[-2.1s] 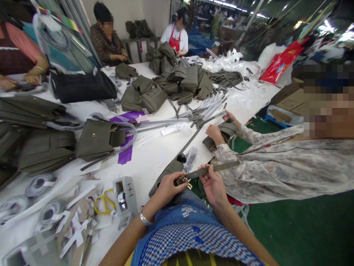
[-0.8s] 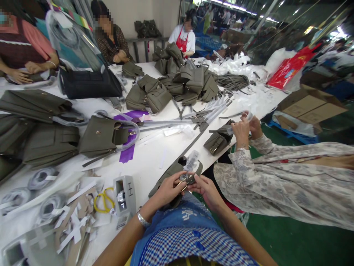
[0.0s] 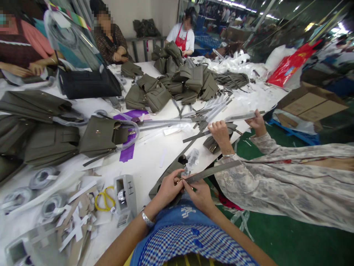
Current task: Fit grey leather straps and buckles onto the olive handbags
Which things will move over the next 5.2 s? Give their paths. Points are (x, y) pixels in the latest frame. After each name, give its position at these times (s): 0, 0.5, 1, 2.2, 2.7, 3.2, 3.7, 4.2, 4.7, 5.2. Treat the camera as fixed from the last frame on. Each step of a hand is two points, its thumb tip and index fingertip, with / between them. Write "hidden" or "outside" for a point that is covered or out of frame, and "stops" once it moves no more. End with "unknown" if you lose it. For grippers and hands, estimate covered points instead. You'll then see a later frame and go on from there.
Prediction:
olive handbag with gold buckles: (168, 177) (178, 174) (176, 180) (176, 173) (185, 167) (166, 186) (166, 182) (173, 176) (181, 169) (181, 164)
grey leather strap in clear plastic sleeve: (195, 168) (198, 164) (203, 169) (188, 165) (181, 163) (179, 166) (190, 157) (191, 160) (188, 149) (188, 149)
left hand: (185, 180)/(186, 170) (179, 188)/(181, 176) (177, 180)/(178, 173) (180, 185)/(179, 178) unknown
right hand: (185, 183)/(182, 177) (207, 175)/(204, 169) (217, 162)/(210, 166) (186, 182)/(186, 179) (172, 187)/(170, 182) (175, 187)/(176, 178) (170, 178)/(166, 169) (188, 165)/(181, 162) (188, 147)/(182, 144) (174, 172)/(171, 163)

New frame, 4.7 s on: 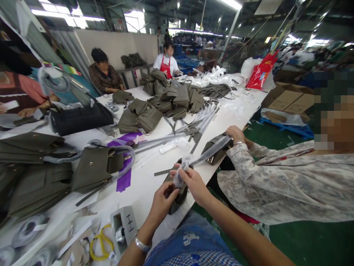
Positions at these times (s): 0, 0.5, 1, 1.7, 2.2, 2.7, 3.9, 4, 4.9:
olive handbag with gold buckles: (179, 192) (178, 186) (173, 190) (173, 185) (163, 202) (167, 201) (164, 212) (162, 216) (164, 218)
grey leather strap in clear plastic sleeve: (183, 168) (183, 168) (180, 170) (178, 171) (174, 167) (180, 166) (181, 167) (180, 167) (184, 168)
left hand: (179, 188)/(179, 184) (171, 187)/(174, 183) (163, 192)/(163, 187) (162, 204)/(158, 197) (163, 202)/(163, 198) (167, 202)/(168, 199) (166, 183)/(169, 177) (171, 172)/(176, 168) (171, 183)/(174, 179)
right hand: (180, 168)/(175, 164) (171, 197)/(168, 187) (173, 189)/(171, 188) (167, 202)/(166, 200) (168, 203)/(164, 198) (172, 201)/(167, 196) (171, 207)/(168, 209) (168, 213)/(165, 215) (172, 214)/(167, 213)

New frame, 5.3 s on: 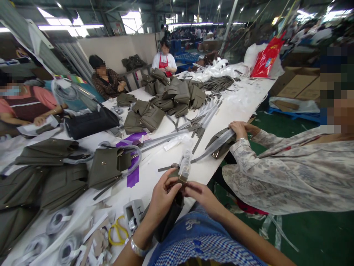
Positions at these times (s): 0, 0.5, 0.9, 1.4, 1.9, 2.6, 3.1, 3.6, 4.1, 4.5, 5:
olive handbag with gold buckles: (170, 207) (169, 205) (167, 200) (165, 200) (167, 203) (167, 202) (175, 180) (182, 185) stops
grey leather strap in clear plastic sleeve: (185, 161) (185, 162) (187, 165) (184, 165) (181, 170) (178, 181) (178, 174) (179, 168) (183, 159) stops
left hand: (181, 183)/(177, 169) (182, 185)/(178, 175) (181, 185)/(178, 172) (180, 185)/(181, 178) (171, 193)/(176, 188) (153, 217)/(156, 216) (173, 197)/(175, 192) (164, 185)/(167, 182) (169, 176)/(171, 173) (166, 170)/(169, 168) (168, 171)/(172, 168)
right hand: (186, 189)/(180, 190) (189, 177)/(188, 175) (186, 187)/(184, 189) (190, 158)/(181, 160) (187, 157)/(182, 158) (184, 156)/(182, 157) (182, 155)/(176, 156) (177, 163)/(172, 162) (176, 165)/(173, 159) (171, 174)/(170, 172) (171, 172)/(168, 173)

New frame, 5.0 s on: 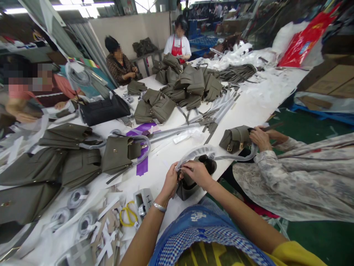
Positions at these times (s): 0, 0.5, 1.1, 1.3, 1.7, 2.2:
grey leather strap in clear plastic sleeve: (195, 153) (196, 151) (196, 145) (196, 145) (198, 146) (199, 152)
left hand: (179, 166)/(183, 164) (179, 165)/(184, 166) (181, 170)/(182, 162) (185, 169)/(183, 162) (187, 168)/(181, 159) (182, 178)/(179, 171)
right hand: (183, 168)/(179, 168) (185, 169)/(184, 169) (186, 158)/(187, 164) (186, 159)/(187, 165) (188, 157)/(189, 166) (189, 164)/(187, 165)

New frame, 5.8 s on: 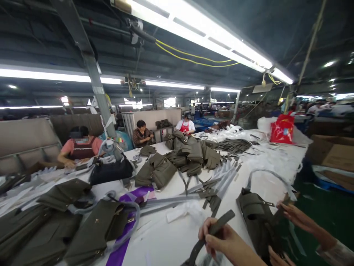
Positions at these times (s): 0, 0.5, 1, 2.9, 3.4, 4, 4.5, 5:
grey leather strap in clear plastic sleeve: (206, 240) (198, 258) (185, 251) hidden hidden (162, 256) (167, 245) (172, 241)
right hand: (204, 233)/(203, 238) (201, 224)/(197, 232) outside unknown

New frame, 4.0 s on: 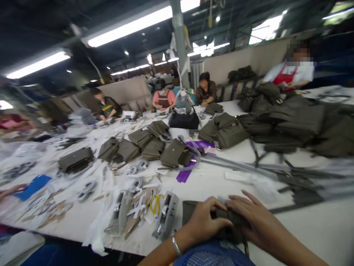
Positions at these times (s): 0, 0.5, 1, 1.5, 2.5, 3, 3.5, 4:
olive handbag with gold buckles: (210, 220) (218, 219) (219, 215) (223, 217) (218, 217) (218, 220) stops
grey leather strap in clear plastic sleeve: (224, 202) (233, 200) (240, 202) (254, 215) (286, 246) stops
left hand: (234, 228)/(226, 211) (216, 210)/(213, 207) (204, 200)/(206, 189) (219, 217)/(216, 207) (222, 231)/(223, 229) (209, 226)/(206, 224) (225, 231)/(225, 227) (220, 224)/(223, 224)
right hand: (239, 224)/(225, 207) (239, 215)/(232, 208) (239, 205)/(233, 198) (247, 231)/(245, 215) (232, 234)/(226, 222) (232, 237)/(230, 233) (232, 239)/(235, 237) (230, 232)/(232, 235)

